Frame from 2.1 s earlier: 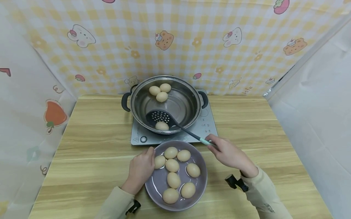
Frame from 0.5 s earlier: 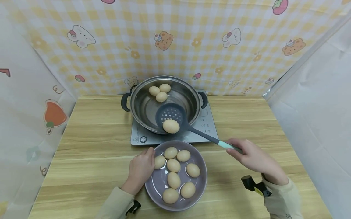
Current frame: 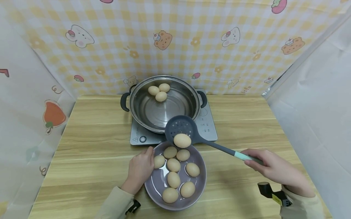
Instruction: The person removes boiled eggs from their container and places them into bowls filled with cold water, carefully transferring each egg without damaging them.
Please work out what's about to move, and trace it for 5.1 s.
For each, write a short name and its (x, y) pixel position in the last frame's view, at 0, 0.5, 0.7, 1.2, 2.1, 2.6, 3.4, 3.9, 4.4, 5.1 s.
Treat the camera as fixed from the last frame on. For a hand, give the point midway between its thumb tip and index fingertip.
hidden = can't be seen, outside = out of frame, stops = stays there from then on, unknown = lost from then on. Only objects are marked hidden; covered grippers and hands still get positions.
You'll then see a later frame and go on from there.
gray slotted spoon with mint handle: (201, 140) (205, 153) (205, 157) (203, 160) (202, 149) (194, 118) (187, 98) (178, 104) (169, 114) (170, 124)
beige boiled egg: (182, 141) (186, 158) (187, 164) (187, 169) (181, 176) stops
beige boiled egg: (161, 97) (161, 97) (161, 97) (161, 97) (161, 97) (161, 97) (161, 96) (153, 103) (144, 115) (156, 126)
right hand: (240, 161) (246, 171) (246, 173) (244, 172) (245, 165) (230, 141) (207, 120) (198, 124) (193, 133) (195, 143)

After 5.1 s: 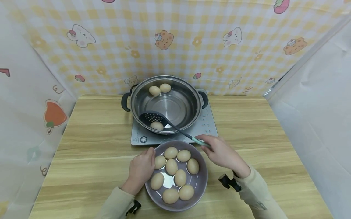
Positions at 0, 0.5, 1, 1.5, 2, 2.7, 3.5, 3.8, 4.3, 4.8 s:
gray slotted spoon with mint handle: (171, 125) (177, 126) (178, 125) (185, 128) (193, 141) (196, 165) (195, 169) (193, 169) (194, 162) (194, 130)
beige boiled egg: (157, 126) (160, 124) (160, 121) (166, 126) (174, 140) (178, 171) (178, 176) (177, 182) stops
right hand: (197, 143) (202, 144) (206, 144) (217, 149) (232, 163) (239, 186) (234, 187) (235, 187) (238, 181) (233, 156)

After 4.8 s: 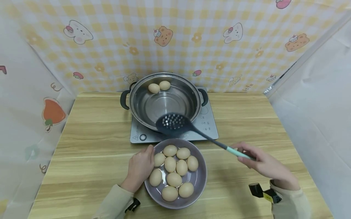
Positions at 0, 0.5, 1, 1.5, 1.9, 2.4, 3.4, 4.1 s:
gray slotted spoon with mint handle: (193, 128) (192, 99) (181, 98) (176, 98) (167, 102) (162, 112) (175, 125) (177, 125)
beige boiled egg: (154, 88) (154, 88) (154, 88) (149, 91) (142, 99) (142, 112) (157, 124) (157, 121)
right hand: (233, 154) (212, 125) (195, 120) (189, 118) (182, 122) (181, 134) (199, 149) (204, 146)

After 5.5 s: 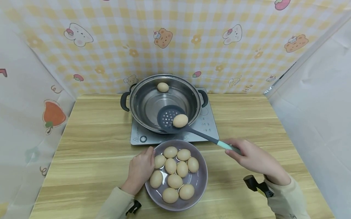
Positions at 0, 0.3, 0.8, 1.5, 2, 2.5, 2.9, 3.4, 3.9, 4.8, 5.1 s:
gray slotted spoon with mint handle: (189, 129) (193, 136) (206, 151) (213, 159) (213, 160) (213, 152) (206, 111) (197, 94) (188, 93) (169, 101) (164, 106)
beige boiled egg: (180, 120) (183, 130) (194, 147) (193, 165) (187, 180) (193, 179) stops
beige boiled egg: (163, 87) (163, 87) (163, 87) (163, 87) (163, 87) (163, 87) (163, 87) (163, 87) (163, 87) (143, 99) (141, 106)
right hand: (221, 150) (229, 158) (247, 172) (255, 180) (257, 181) (256, 171) (237, 138) (215, 117) (201, 112) (185, 118) (182, 123)

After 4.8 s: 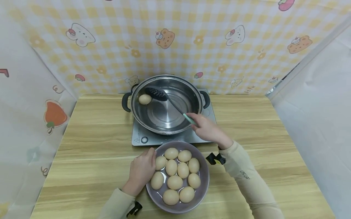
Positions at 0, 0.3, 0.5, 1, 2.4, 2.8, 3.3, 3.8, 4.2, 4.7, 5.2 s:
gray slotted spoon with mint handle: (171, 102) (166, 107) (165, 110) (167, 121) (187, 127) (199, 144) (202, 163) (195, 165) (194, 162) (197, 160) (199, 156)
beige boiled egg: (145, 99) (143, 106) (142, 111) (148, 121) (165, 125) (174, 142) (175, 164) (172, 170) (169, 177) (167, 179) (167, 179)
right hand: (187, 119) (184, 124) (184, 129) (187, 142) (220, 150) (240, 169) (242, 185) (235, 186) (235, 185) (238, 184) (236, 187)

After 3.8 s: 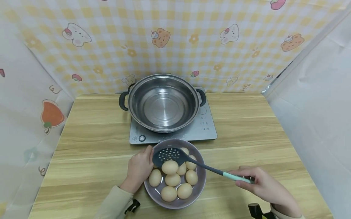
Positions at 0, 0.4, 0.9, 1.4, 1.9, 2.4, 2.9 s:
gray slotted spoon with mint handle: (192, 161) (191, 159) (194, 156) (195, 153) (229, 119) (229, 109) (220, 107)
beige boiled egg: (170, 167) (167, 174) (165, 176) stops
right hand: (231, 181) (231, 180) (234, 179) (232, 182) (246, 154) (235, 130) (226, 126)

